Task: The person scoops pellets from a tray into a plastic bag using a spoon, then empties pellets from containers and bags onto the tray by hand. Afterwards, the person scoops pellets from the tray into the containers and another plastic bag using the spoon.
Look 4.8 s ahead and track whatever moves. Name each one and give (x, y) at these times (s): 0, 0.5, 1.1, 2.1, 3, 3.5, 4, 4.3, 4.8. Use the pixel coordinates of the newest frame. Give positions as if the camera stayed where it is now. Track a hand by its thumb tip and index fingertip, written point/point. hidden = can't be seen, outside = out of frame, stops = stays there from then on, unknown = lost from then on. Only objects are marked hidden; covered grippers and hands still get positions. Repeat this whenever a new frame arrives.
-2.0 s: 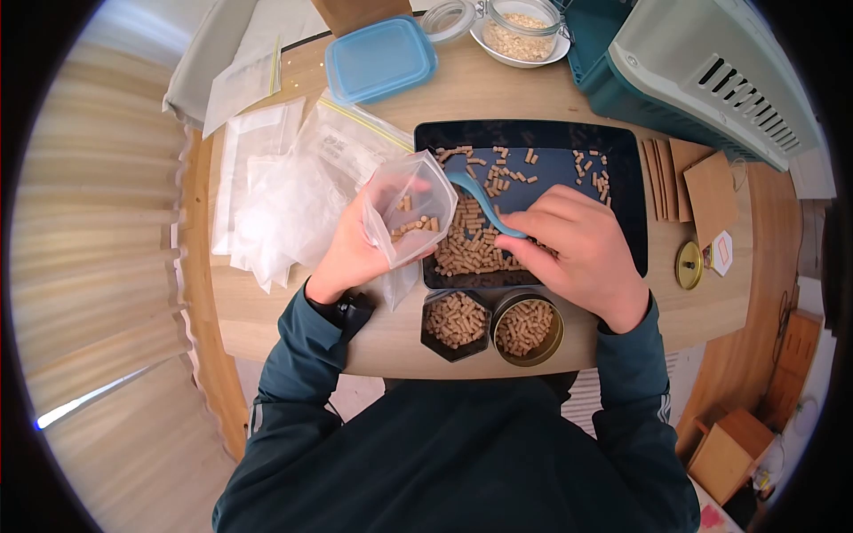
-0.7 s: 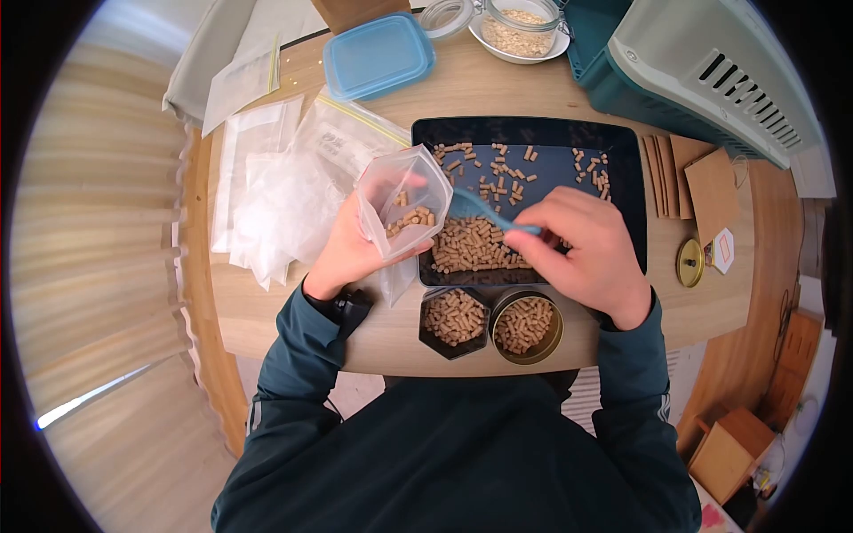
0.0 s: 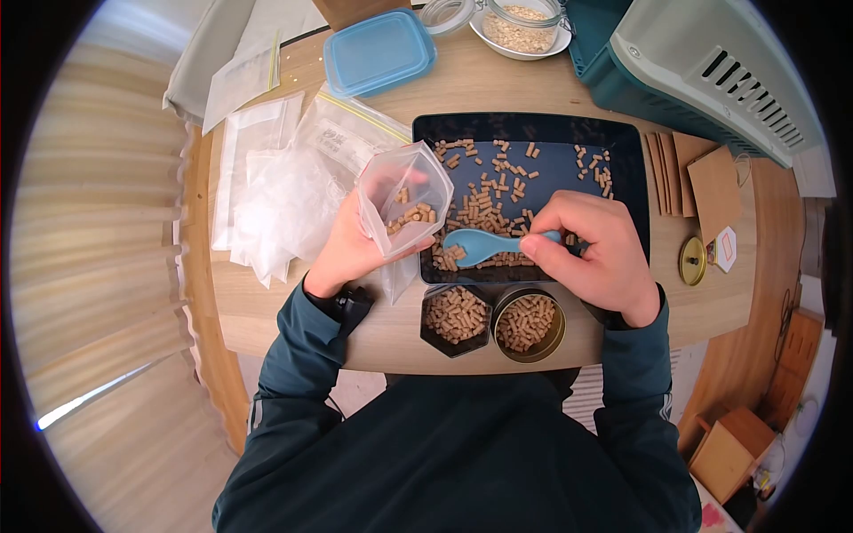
blue plastic spoon: (501, 245) (523, 156) (507, 220) (510, 172) (514, 226) (500, 218) (498, 235) (499, 235) (510, 236)
right hand: (530, 243)/(544, 242) (575, 210)/(583, 200) (527, 235)/(542, 228) (559, 225)/(570, 204) (539, 221)/(554, 225) (528, 233)/(540, 227) (525, 246)/(541, 238) (529, 245)/(542, 239) (546, 227)/(556, 228)

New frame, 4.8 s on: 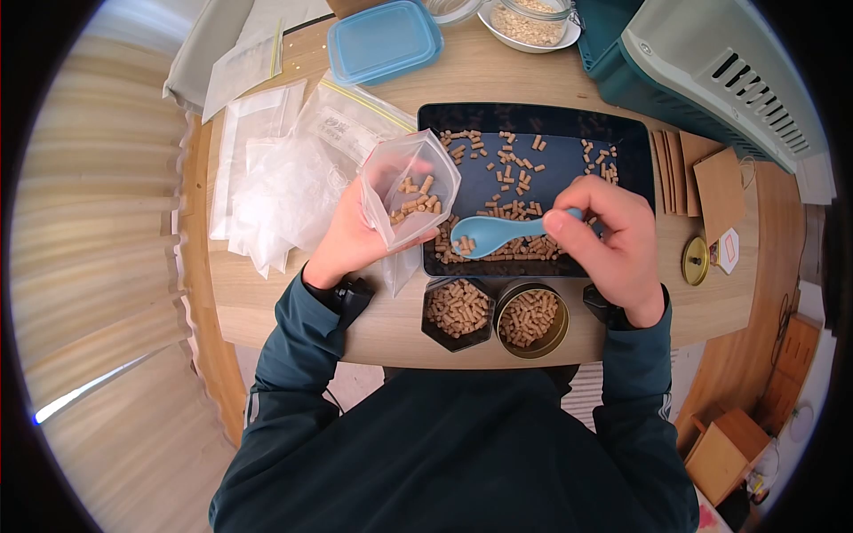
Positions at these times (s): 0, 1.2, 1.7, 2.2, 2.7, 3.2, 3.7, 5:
blue plastic spoon: (514, 229) (534, 230) (539, 219) (529, 162) (502, 236) (550, 175) (529, 162) (543, 147)
right hand: (551, 221)/(561, 223) (545, 219)/(563, 223) (568, 200)/(574, 210) (573, 223)/(579, 198) (527, 247)/(541, 243) (601, 186)/(592, 186) (560, 197)/(566, 183) (576, 193)/(581, 175)

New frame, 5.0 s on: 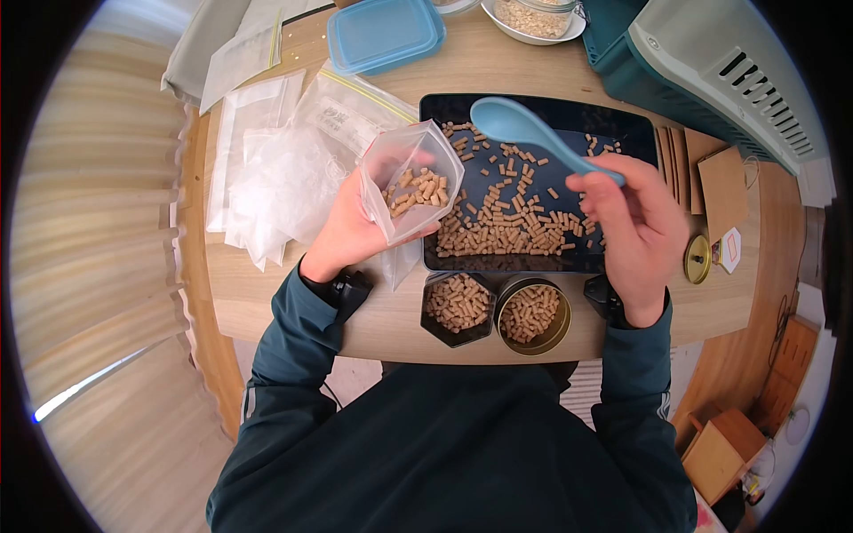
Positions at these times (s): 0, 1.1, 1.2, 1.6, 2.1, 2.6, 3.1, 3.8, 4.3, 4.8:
blue plastic spoon: (548, 139) (557, 133) (537, 154) (538, 188) (520, 225) (514, 230) (523, 221) (552, 138) (507, 219) (558, 155)
right hand: (581, 187)/(586, 168) (610, 185)/(603, 167) (599, 208)/(596, 179) (571, 198)/(575, 190) (541, 224)/(558, 223) (539, 227)/(553, 227) (557, 212)/(563, 215) (597, 191)/(595, 174) (532, 232)/(542, 225) (615, 174)/(604, 173)

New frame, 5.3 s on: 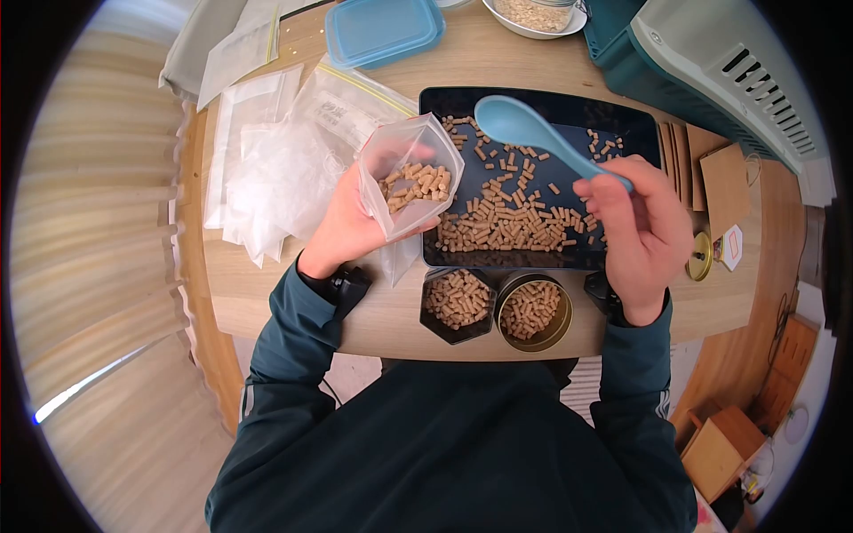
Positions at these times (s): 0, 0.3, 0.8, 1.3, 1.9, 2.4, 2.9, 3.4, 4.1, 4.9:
blue plastic spoon: (553, 141) (513, 219) (506, 227) (549, 184) (559, 181) (531, 225) (511, 219) (502, 229) (504, 224) (538, 162)
right hand: (595, 188)/(601, 175) (538, 229)/(554, 227) (536, 233)/(548, 230) (605, 183)/(597, 193) (582, 192)/(599, 181) (544, 216)/(565, 219) (524, 245)/(544, 232) (525, 248)/(541, 235) (528, 241)/(544, 232) (586, 215)/(595, 196)

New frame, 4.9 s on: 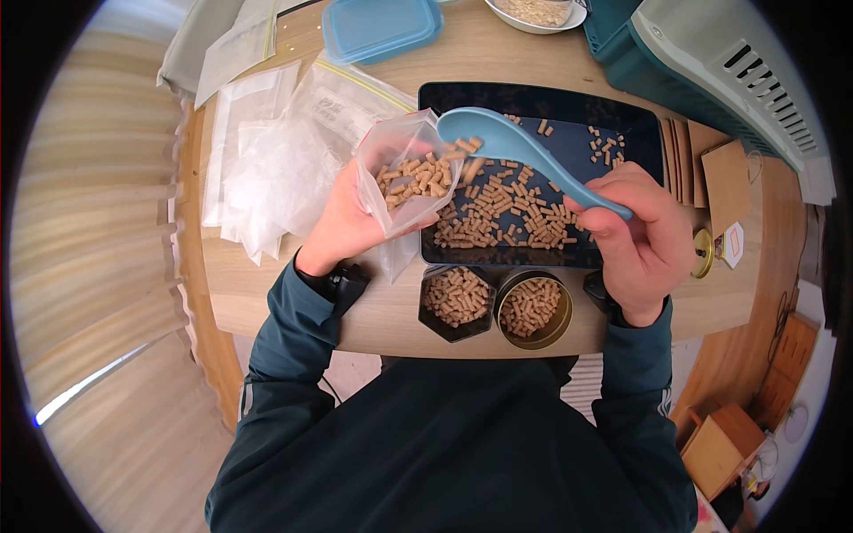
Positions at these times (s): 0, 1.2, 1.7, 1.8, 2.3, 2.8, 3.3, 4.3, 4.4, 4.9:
blue plastic spoon: (537, 157) (543, 180) (551, 138) (553, 142) (529, 176) (533, 203) (552, 212) (541, 232) (540, 234) (536, 241)
frosted clear plastic bag: (405, 187) (406, 186) (405, 186) (405, 186) (393, 181) (312, 105) outside (429, 16) (437, 26) (399, 98)
left hand: (436, 220)/(422, 141) (436, 220)/(421, 142) (436, 218)/(424, 145) (436, 219)/(424, 146) (416, 214)/(393, 126) (341, 84)/(269, 36) outside (481, 23)/outside (489, 34)/outside (376, 116)/(248, 80)
right hand: (586, 211)/(596, 192) (583, 178)/(584, 186) (584, 200)/(598, 180) (583, 186)/(598, 170) (546, 199)/(566, 193) (545, 216)/(567, 213) (553, 226)/(578, 226) (549, 238)/(569, 229) (549, 240)/(569, 229) (544, 244)/(567, 228)

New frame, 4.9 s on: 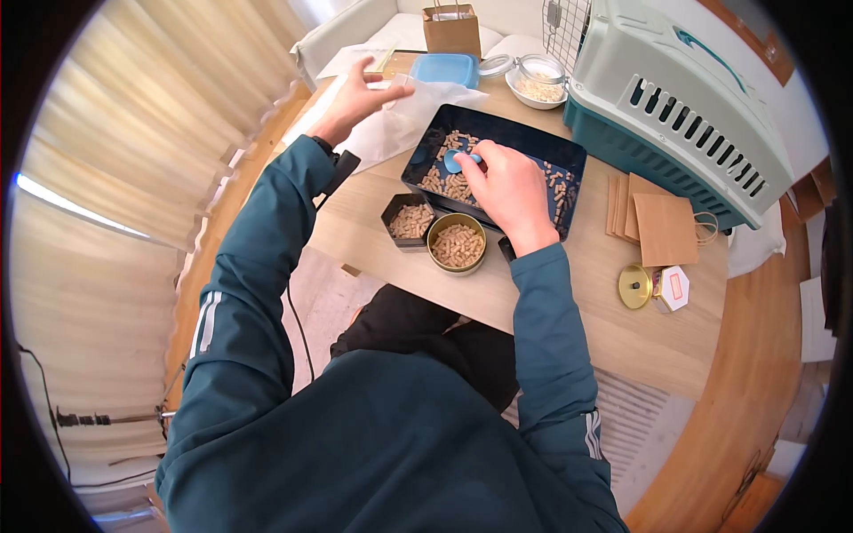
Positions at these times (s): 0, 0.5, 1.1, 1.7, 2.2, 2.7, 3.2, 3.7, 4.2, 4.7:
blue plastic spoon: (460, 160) (459, 166) (457, 160) (460, 156) (460, 154) (461, 123) (402, 100) (418, 84) (384, 63) (398, 82)
frosted clear plastic bag: (429, 101) (431, 93) (466, 76) (462, 69) stops
clear zip bag with yellow seal: (405, 123) (405, 123) (405, 123) (394, 127) (376, 122) (374, 116) (422, 122) (431, 109) (408, 105) (384, 119)
left hand: (412, 92)/(369, 63) (413, 92)/(408, 90) (455, 74)/(451, 41) (406, 148)/(396, 88) (382, 125)/(380, 79) (373, 123)/(366, 61) (402, 133)/(397, 70) (405, 128)/(393, 59) (397, 103)/(390, 50) (372, 97)/(380, 78)
right hand: (462, 159)/(482, 164) (461, 162)/(480, 165) (461, 159)/(481, 166) (463, 160)/(481, 167) (464, 158)/(482, 166) (463, 140)/(476, 137) (406, 110)/(418, 111) (422, 74)/(433, 85) (394, 57)/(405, 60) (413, 78)/(422, 81)

